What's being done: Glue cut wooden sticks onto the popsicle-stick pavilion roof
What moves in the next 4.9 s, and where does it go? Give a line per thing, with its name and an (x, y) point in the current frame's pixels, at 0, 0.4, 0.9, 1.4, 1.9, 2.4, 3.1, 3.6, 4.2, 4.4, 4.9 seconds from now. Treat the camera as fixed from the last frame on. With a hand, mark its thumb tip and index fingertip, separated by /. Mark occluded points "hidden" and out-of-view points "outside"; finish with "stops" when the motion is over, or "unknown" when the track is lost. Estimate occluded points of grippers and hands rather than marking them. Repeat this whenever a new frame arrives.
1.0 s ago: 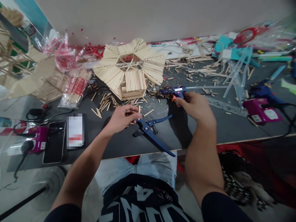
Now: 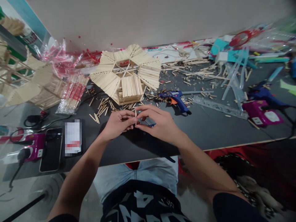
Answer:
short cut wooden stick: (136, 116) (146, 94) (142, 88) (142, 87) (142, 87) (142, 87) (142, 87) (142, 86) hidden hidden hidden
left hand: (141, 121)/(136, 118) (140, 115)/(137, 119) (139, 118)/(138, 121) (140, 119)/(139, 123) (140, 119)/(140, 123) (140, 120)/(140, 123) (140, 121)/(140, 124) (137, 118)/(139, 116) (143, 97)/(137, 86) (142, 95)/(138, 89) (146, 106)/(140, 110)
right hand: (138, 123)/(139, 121) (147, 104)/(148, 94) (143, 95)/(141, 82) (142, 96)/(140, 86) (142, 94)/(140, 86) (142, 94)/(140, 87) (142, 98)/(140, 85) (151, 95)/(153, 77) (151, 92)/(147, 82) (149, 93)/(148, 83) (147, 91)/(147, 83)

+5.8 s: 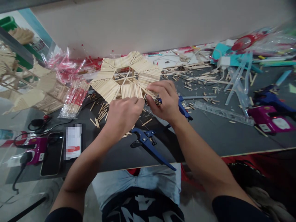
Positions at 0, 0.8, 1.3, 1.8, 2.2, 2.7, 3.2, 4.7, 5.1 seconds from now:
short cut wooden stick: (148, 122) (148, 122) (148, 122) (148, 122) (145, 124) hidden hidden (127, 115) (130, 124)
left hand: (140, 104)/(136, 109) (120, 107)/(116, 112) (114, 125)/(113, 126) (125, 119)/(124, 119) (109, 109)/(110, 107) (122, 119)/(123, 117) (123, 119)/(123, 119) (130, 114)/(128, 114) (130, 114)/(129, 119)
right hand: (148, 98)/(146, 90) (147, 98)/(145, 90) (188, 85)/(193, 91) (163, 104)/(173, 106) (146, 125)/(147, 124) (142, 117)/(141, 116) (138, 117)/(138, 117) (127, 123)/(127, 106) (133, 133)/(129, 119)

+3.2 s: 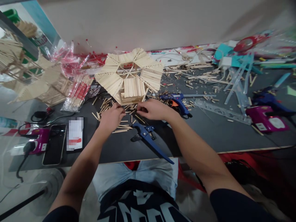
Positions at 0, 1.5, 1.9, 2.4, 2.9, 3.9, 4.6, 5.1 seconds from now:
short cut wooden stick: hidden (129, 109) (131, 117) (158, 85) (127, 118) (136, 116) (155, 90) (153, 91)
left hand: (124, 114)/(124, 114) (132, 108)/(129, 108) (132, 108)/(130, 113) (131, 109)/(129, 113) (106, 93)/(106, 98) (141, 114)/(138, 121) (160, 97)/(159, 105) (155, 94)/(158, 103)
right hand: (138, 112)/(139, 113) (128, 117)/(129, 101) (133, 127)/(131, 113) (159, 100)/(158, 81) (134, 122)/(128, 118) (155, 110)/(152, 99) (153, 85)/(153, 86) (148, 88)/(151, 88)

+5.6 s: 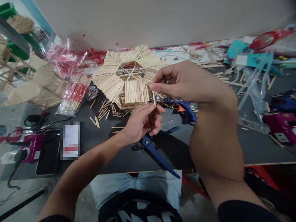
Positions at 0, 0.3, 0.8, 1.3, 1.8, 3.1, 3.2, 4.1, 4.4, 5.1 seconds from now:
short cut wooden stick: (154, 99) (154, 98) (156, 99) (153, 96) (151, 93) stops
left hand: (157, 104)/(162, 113) (156, 103)/(159, 113) (160, 104)/(160, 115) (158, 100)/(159, 110) (157, 98)/(158, 110) (156, 96)/(158, 109) (155, 97)/(158, 109) (154, 100)/(159, 110) (154, 100)/(159, 110) (156, 100)/(159, 113)
right hand: (148, 90)/(153, 91) (148, 90)/(153, 92) (151, 89)/(153, 92) (152, 90)/(152, 90) (150, 88)/(151, 89) (156, 78)/(153, 83) (158, 78)/(154, 83) (164, 79)/(157, 83) (160, 81)/(155, 83) (159, 83)/(155, 84)

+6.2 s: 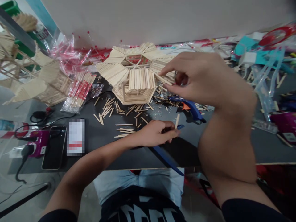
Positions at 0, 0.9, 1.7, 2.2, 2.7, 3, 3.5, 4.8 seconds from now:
short cut wooden stick: (177, 121) (177, 120) (178, 120) (178, 121) (178, 122) (180, 117) (183, 110) (156, 86)
left hand: (184, 134)/(174, 139) (186, 133)/(176, 139) (189, 133)/(177, 140) (185, 134)/(178, 141) (185, 134)/(177, 141) (193, 133)/(178, 138) (189, 123)/(180, 134) (163, 90)/(163, 104)
right hand: (167, 84)/(159, 81) (169, 57)/(167, 53) (168, 60)/(166, 55) (167, 67)/(166, 61) (170, 70)/(166, 66) (175, 88)/(168, 82) (168, 95)/(168, 90) (156, 81)/(157, 82)

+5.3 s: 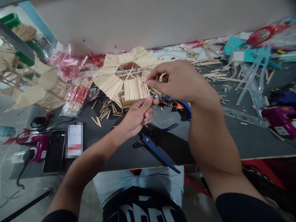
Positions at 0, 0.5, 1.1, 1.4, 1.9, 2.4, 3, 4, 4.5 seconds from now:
left hand: (154, 93)/(156, 106) (154, 92)/(155, 105) (148, 101)/(155, 103) stops

